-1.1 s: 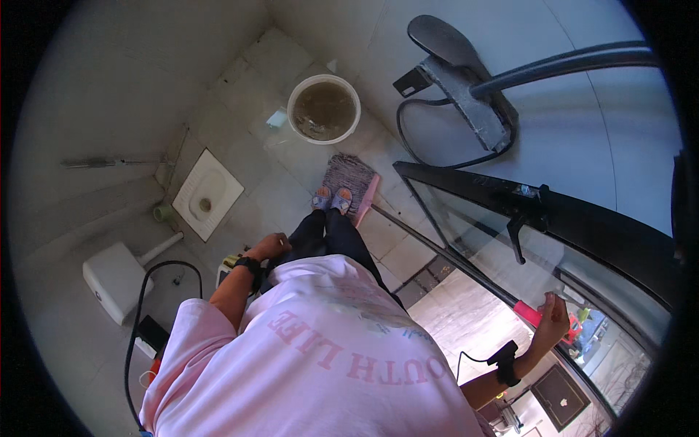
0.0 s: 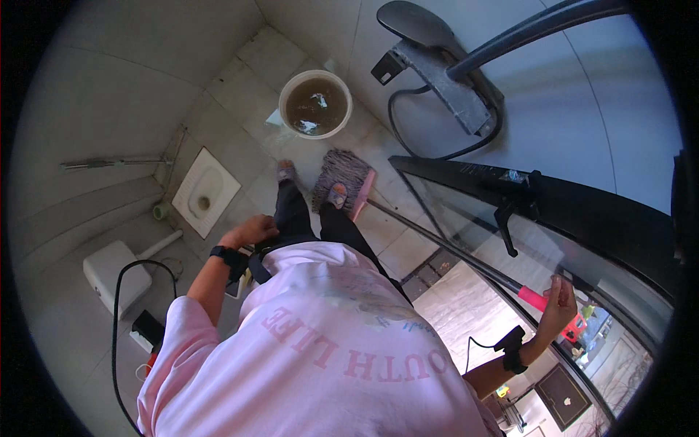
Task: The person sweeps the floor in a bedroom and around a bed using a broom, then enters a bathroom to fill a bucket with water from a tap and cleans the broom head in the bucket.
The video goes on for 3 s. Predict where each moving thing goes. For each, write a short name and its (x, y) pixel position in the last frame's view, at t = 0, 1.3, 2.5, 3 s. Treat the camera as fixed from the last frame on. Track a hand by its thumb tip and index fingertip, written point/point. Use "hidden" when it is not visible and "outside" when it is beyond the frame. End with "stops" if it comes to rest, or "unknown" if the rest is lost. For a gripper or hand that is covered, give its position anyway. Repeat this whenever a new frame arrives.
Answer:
left hand: (277, 234)/(272, 233) (274, 254)/(271, 254) (273, 253)/(271, 253) (275, 249)/(273, 249)

